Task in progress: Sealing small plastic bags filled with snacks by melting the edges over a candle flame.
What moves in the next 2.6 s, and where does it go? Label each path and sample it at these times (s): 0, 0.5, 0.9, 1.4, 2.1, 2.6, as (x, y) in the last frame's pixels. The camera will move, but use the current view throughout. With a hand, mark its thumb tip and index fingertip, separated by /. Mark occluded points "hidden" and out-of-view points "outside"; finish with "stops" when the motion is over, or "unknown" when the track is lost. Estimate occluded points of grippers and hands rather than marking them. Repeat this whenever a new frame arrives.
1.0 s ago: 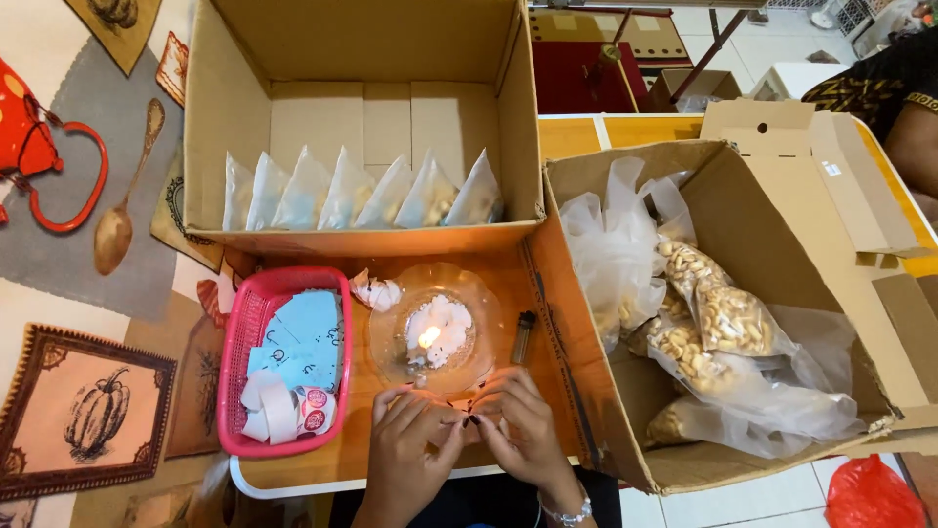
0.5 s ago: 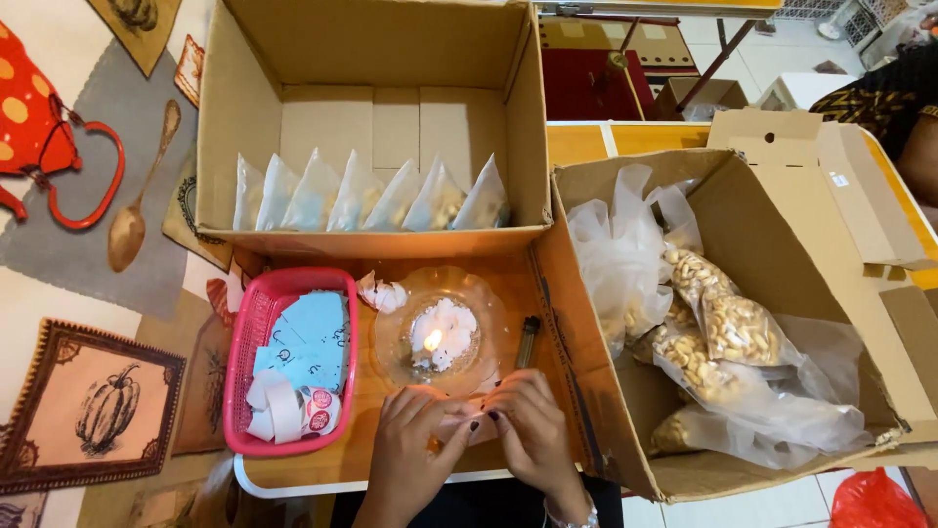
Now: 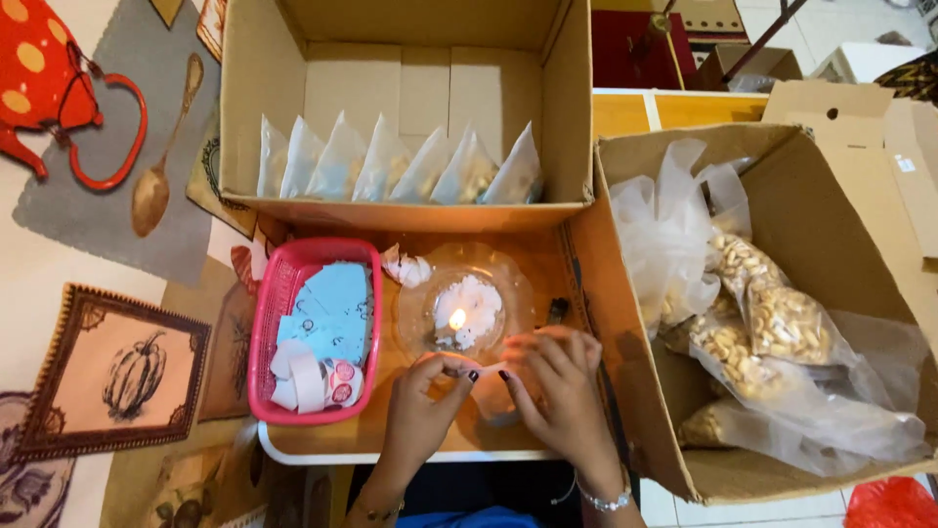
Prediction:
small clear bag of nuts with blue label: (494, 396) (481, 376) (472, 375) (462, 374) (458, 380) (468, 379)
left hand: (471, 371)/(479, 366) (442, 349)/(445, 347) (445, 346)/(445, 335) (435, 342)/(418, 330) (432, 332)/(401, 323) (448, 333)/(418, 324)
right hand: (508, 366)/(505, 351) (492, 336)/(493, 344) (479, 328)/(479, 341) (476, 331)/(474, 341) (476, 334)/(473, 345) (487, 332)/(482, 339)

